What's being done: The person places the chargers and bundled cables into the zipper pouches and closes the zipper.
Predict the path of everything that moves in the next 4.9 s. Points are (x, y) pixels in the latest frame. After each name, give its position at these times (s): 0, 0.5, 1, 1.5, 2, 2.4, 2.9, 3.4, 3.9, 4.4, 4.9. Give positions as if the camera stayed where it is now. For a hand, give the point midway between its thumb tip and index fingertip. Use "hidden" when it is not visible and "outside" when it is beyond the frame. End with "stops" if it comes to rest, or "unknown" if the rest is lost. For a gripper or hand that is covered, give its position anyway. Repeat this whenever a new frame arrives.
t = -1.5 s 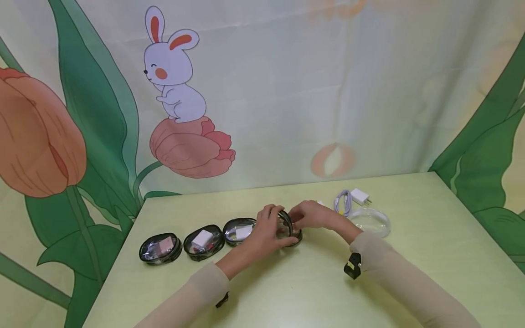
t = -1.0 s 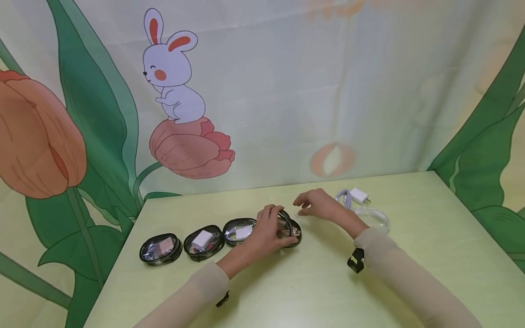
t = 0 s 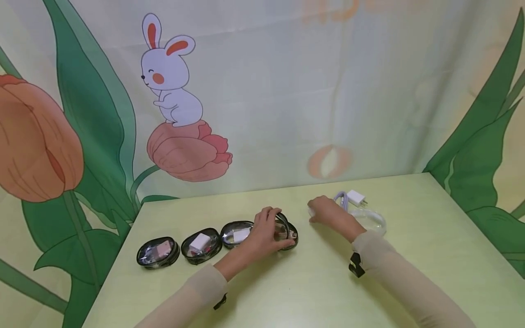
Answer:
white charger: (312, 211) (308, 210) (308, 210) (308, 211) (309, 210) (309, 209) (305, 207) (302, 208) (294, 211) (289, 217) (284, 227)
right hand: (298, 209) (297, 207) (296, 205) (297, 204) (297, 204) (297, 203) (294, 202) (291, 202) (283, 207) (278, 212) (277, 222)

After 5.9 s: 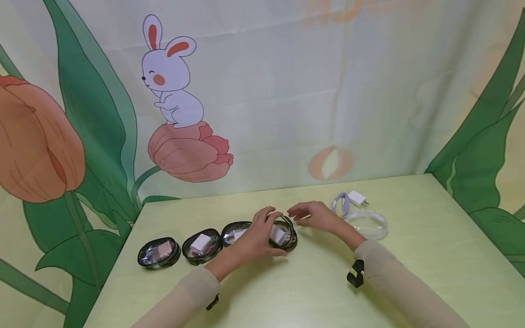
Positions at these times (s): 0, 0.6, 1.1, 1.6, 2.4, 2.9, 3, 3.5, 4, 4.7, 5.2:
white charger: (279, 235) (285, 231) (289, 228) hidden hidden (297, 228) (298, 229) hidden hidden hidden hidden
left hand: (277, 225) (274, 228) (277, 227) (281, 224) (279, 216) (285, 223) (285, 224) (282, 220) (287, 219) (285, 223) (281, 217)
right hand: (283, 212) (288, 212) (290, 213) (288, 227) (291, 220) (295, 216) (296, 215) (296, 221) (294, 229) (294, 217) (289, 227)

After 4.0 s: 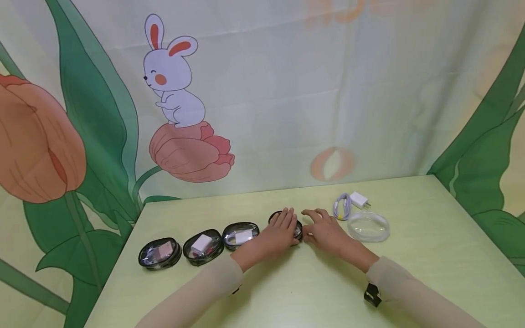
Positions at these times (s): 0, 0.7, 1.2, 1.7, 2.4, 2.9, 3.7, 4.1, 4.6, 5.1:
left hand: (288, 220) (286, 224) (282, 218) (282, 218) (284, 223) (284, 220) (285, 224) (281, 217) (283, 221) (280, 228)
right hand: (295, 230) (295, 218) (290, 228) (288, 231) (290, 217) (291, 224) (289, 214) (289, 225) (287, 222) (295, 215)

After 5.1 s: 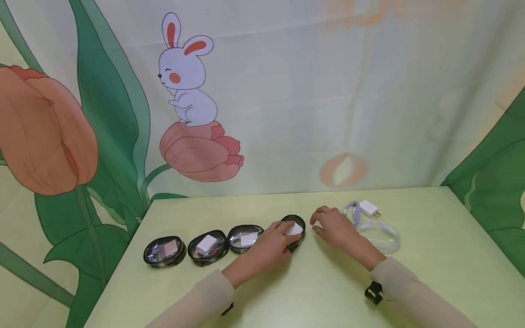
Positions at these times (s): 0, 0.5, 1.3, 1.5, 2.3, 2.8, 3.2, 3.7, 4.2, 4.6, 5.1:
white-rimmed clear zipper pouch: (379, 237) (379, 237) (379, 237) (379, 237) (379, 238) (370, 241) (367, 245) (368, 243) (361, 247) (352, 240) (348, 240)
left hand: (286, 232) (286, 228) (307, 227) (320, 229) (351, 230) (351, 240) (346, 240) (349, 235) (349, 236) (340, 232) (335, 230)
right hand: (302, 220) (309, 215) (332, 203) (342, 202) (363, 205) (362, 205) (362, 205) (362, 207) (362, 208) (349, 207) (339, 209)

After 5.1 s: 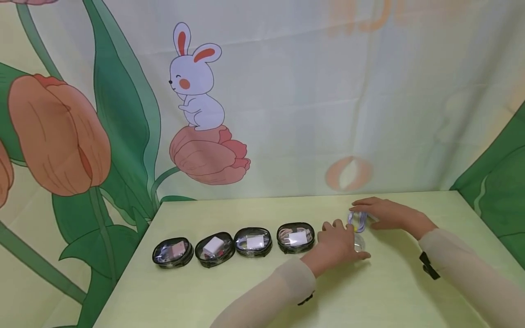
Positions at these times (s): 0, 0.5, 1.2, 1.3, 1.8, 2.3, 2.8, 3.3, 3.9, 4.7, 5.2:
coiled purple cable: (356, 220) (356, 221) (356, 220) (356, 219) (355, 216) (350, 213) (345, 207) (350, 199) (351, 205) (354, 215) (353, 225)
left hand: (342, 233) (342, 233) (340, 232) (339, 232) (337, 231) (339, 228) (336, 227) (337, 229) (335, 227) stops
right hand: (345, 212) (340, 212) (339, 214) (338, 214) (338, 215) (334, 212) (331, 204) (333, 196) (331, 200) (334, 207) (335, 214)

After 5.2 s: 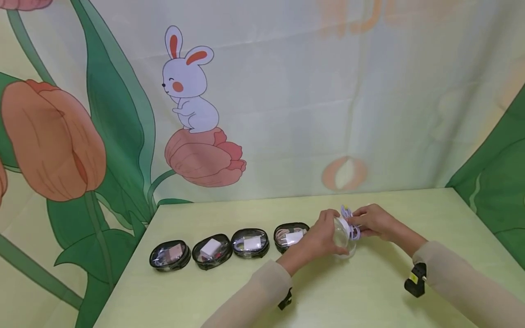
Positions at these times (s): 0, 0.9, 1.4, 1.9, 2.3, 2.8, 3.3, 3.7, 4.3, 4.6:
coiled purple cable: (349, 224) (345, 243) stops
right hand: (331, 214) (328, 225) (331, 227) (330, 230) (338, 213) (357, 203) stops

